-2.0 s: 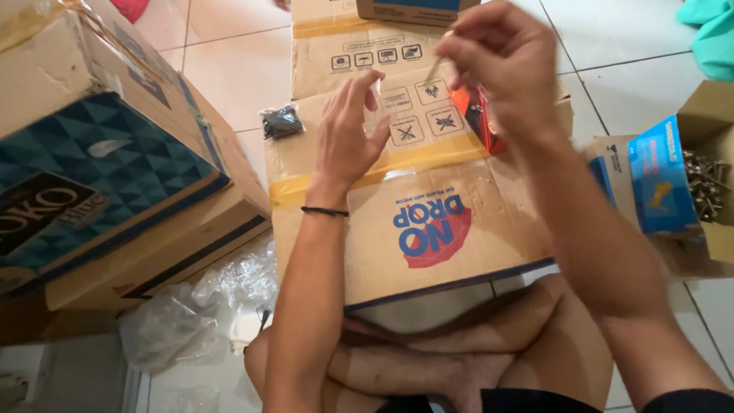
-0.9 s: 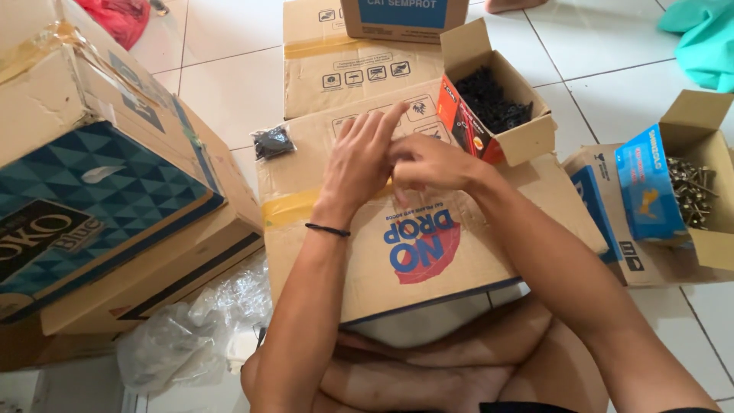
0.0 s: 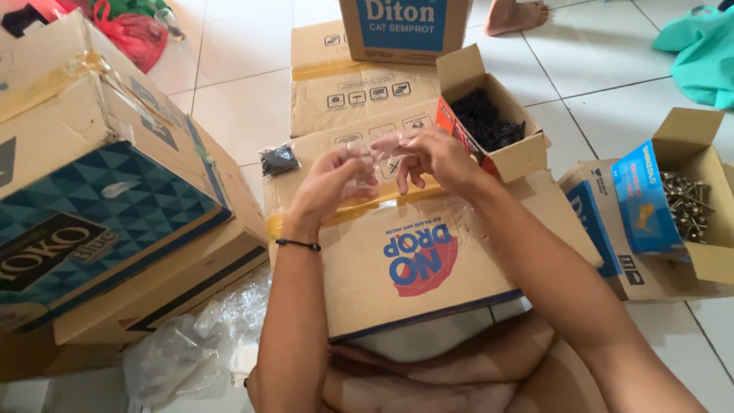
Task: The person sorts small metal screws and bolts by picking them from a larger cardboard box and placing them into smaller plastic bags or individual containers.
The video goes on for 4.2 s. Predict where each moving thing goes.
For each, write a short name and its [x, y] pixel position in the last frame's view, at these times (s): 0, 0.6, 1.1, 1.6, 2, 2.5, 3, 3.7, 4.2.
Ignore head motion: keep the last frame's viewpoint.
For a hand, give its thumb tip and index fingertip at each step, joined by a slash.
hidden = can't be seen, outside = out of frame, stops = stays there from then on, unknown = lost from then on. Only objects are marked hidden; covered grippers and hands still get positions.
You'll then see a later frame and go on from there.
small clear plastic bag: [376, 158] [372, 149] [373, 152] [378, 144] [379, 145] [383, 131] [382, 135] [380, 138] [376, 132]
long metal screw: hidden hidden [344, 156] [349, 163] [348, 165] [357, 167] [353, 167] [350, 167] [347, 162]
left hand: [370, 166]/[368, 163] [355, 156]/[354, 147] [353, 155]/[355, 149] [356, 156]/[351, 147] [349, 149]/[351, 146] [351, 149]/[355, 146] [348, 152]/[352, 149] [347, 149]/[349, 146] [343, 145]/[348, 143]
right hand: [407, 146]/[376, 141] [415, 138]/[391, 142] [412, 137]/[391, 147] [413, 129]/[395, 144] [412, 133]/[395, 139] [708, 155]/[690, 164] [668, 219]/[671, 218] [689, 205]/[682, 210] [633, 81]/[645, 78]

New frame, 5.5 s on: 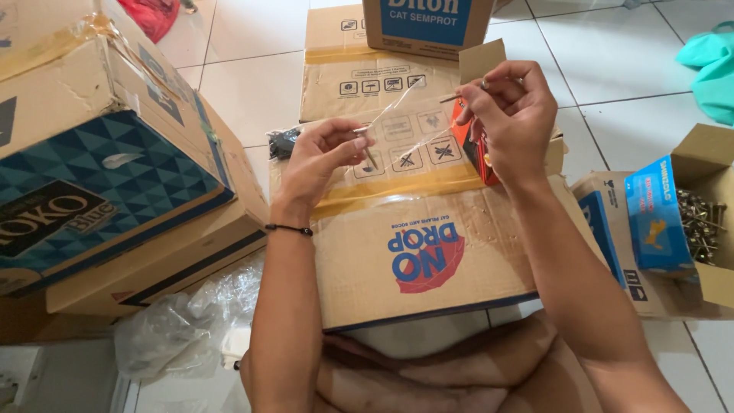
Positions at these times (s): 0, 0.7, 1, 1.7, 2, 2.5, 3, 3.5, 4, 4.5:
small clear plastic bag: [399, 126] [368, 110] [377, 112] [397, 129] [405, 127] [411, 126] [411, 125] [415, 129] [417, 133] [408, 143]
long metal screw: [369, 156] [341, 139] [348, 147] [357, 150] [367, 150] [368, 148] [370, 147] [379, 148] stops
long metal screw: [461, 93] [410, 172] [402, 160] [486, 74] [475, 80] [470, 86] [452, 103] [442, 127] [433, 128] [402, 152]
left hand: [364, 142]/[364, 129] [337, 121]/[334, 118] [343, 123]/[343, 121] [357, 127]/[356, 119] [365, 129]/[363, 120] [368, 127]/[364, 119] [370, 129]/[366, 118] [379, 133]/[376, 123] [380, 134]/[378, 122] [384, 137]/[380, 121]
right hand: [463, 86]/[490, 85] [414, 165]/[391, 155] [402, 160]/[399, 150] [481, 76]/[478, 79] [473, 91]/[478, 72] [469, 93]/[478, 74] [455, 107]/[461, 92] [440, 118]/[451, 104] [469, 126]/[434, 132] [419, 152]/[401, 141]

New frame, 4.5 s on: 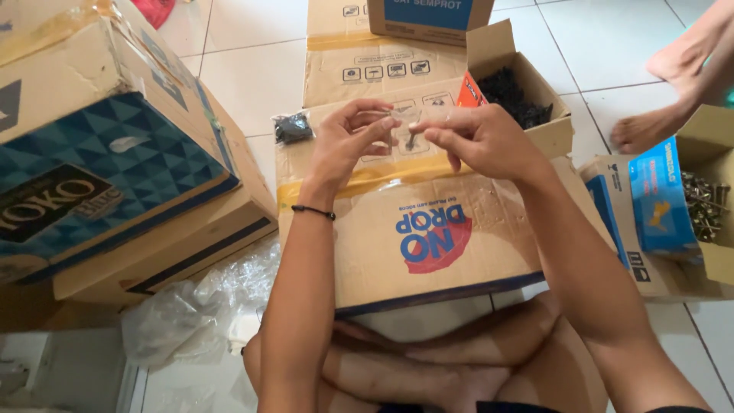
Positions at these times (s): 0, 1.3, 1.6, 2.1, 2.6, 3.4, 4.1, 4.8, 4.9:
left hand: [394, 120]/[389, 104] [387, 115]/[382, 103] [388, 117]/[384, 106] [391, 116]/[388, 107] [393, 119]/[390, 110] [401, 129]/[392, 107] [378, 127]/[377, 115] [381, 125]/[377, 113] [384, 122]/[373, 110]
right hand: [430, 135]/[412, 124] [426, 119]/[417, 108] [422, 127]/[411, 108] [422, 117]/[416, 102] [427, 118]/[414, 113] [427, 117]/[420, 120] [423, 124]/[424, 123] [426, 121]/[429, 121] [427, 119]/[430, 121]

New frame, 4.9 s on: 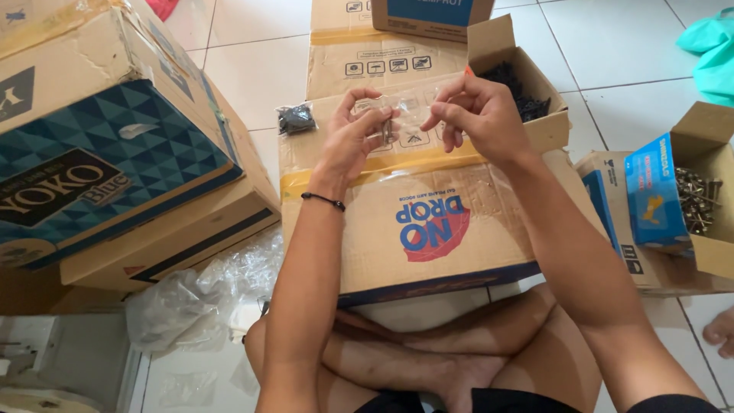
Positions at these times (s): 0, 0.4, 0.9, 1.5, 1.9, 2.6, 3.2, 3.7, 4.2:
small clear plastic bag: [413, 111] [424, 107] [425, 107] [427, 112] [424, 109] [414, 90] [420, 96] [427, 98] [429, 100]
long metal screw: hidden hidden hidden hidden [733, 182] hidden hidden [479, 74] [445, 100]
left hand: [389, 111]/[379, 99] [392, 107]/[388, 93] [398, 107]/[394, 90] [395, 112]/[396, 93] [397, 110]/[393, 93] [380, 99]/[375, 86] [384, 100]/[381, 87] [394, 104]/[390, 84] [395, 102]/[389, 86]
right hand: [432, 106]/[435, 109] [616, 75]/[615, 72] [693, 210]/[705, 210] [692, 213]/[694, 211] outside [511, 42]/[498, 53] [478, 77]/[475, 72] [475, 71]/[488, 67] [471, 77]/[456, 84]

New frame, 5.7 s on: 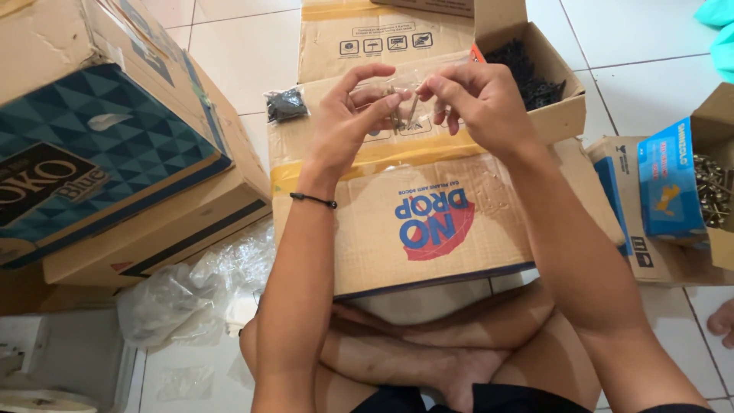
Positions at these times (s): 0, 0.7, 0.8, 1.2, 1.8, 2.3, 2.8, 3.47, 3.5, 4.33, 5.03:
small clear plastic bag: [422, 94] [421, 97] [419, 96] [418, 94] [412, 91] [409, 76] [415, 93] [411, 102] [412, 101] [416, 97] [418, 90]
long metal screw: [413, 107] [398, 111] hidden hidden hidden hidden hidden hidden hidden hidden hidden
left hand: [399, 100]/[392, 75] [401, 98]/[399, 75] [397, 96]/[397, 84] [393, 96]/[390, 82] [375, 94]/[372, 81] [363, 83]/[363, 69] [372, 86]/[388, 80] [381, 89]/[387, 95] [380, 89]/[387, 96] [372, 85]/[384, 98] [375, 82]/[385, 94]
right hand: [430, 80]/[421, 99] [423, 90]/[411, 101] [420, 93]/[414, 109] [426, 89]/[423, 105] [429, 92]/[429, 109] [438, 73]/[442, 93] [428, 84]/[428, 101] [430, 91]/[427, 102] [432, 91]/[426, 101] [691, 188]/[703, 192] [702, 194]/[708, 197]

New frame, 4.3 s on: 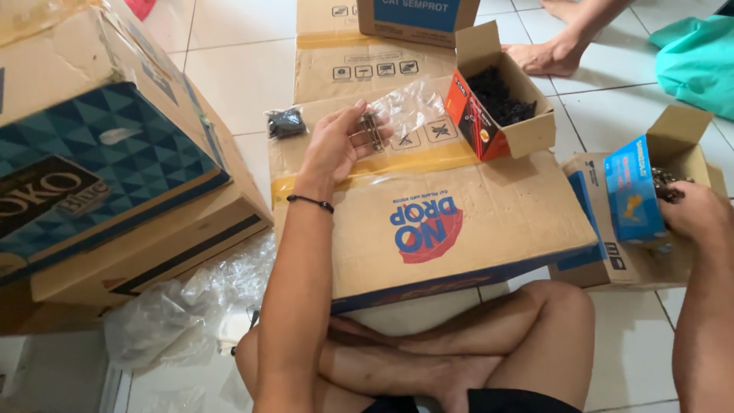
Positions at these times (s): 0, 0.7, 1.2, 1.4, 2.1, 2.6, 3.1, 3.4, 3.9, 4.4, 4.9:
small clear plastic bag: [404, 112] [406, 106] [403, 108] [395, 103] [377, 98] [391, 107] [392, 107] [387, 105] [390, 110] [399, 112] [405, 124]
long metal screw: hidden hidden hidden [548, 76] [405, 141] [441, 76] [415, 100] [405, 103] [413, 101] [400, 122] [392, 137]
left hand: [364, 101]/[375, 114] [366, 99]/[375, 111] [361, 104]/[369, 102] [353, 105]/[361, 101] [337, 98]/[344, 96] [349, 99]/[357, 99] [349, 101]/[356, 101] [352, 105]/[355, 99] [354, 107]/[357, 99] [362, 108]/[366, 98] [379, 116]/[382, 102]
right hand: [650, 197]/[662, 201] [661, 202]/[666, 205] [681, 97]/[686, 109] [559, 78]/[584, 65] [414, 150]/[403, 136] [448, 66]/[461, 56] [430, 87]/[419, 83] [421, 96]/[411, 84] [421, 103]/[414, 84] [421, 102]/[411, 103] [409, 138]/[398, 119]

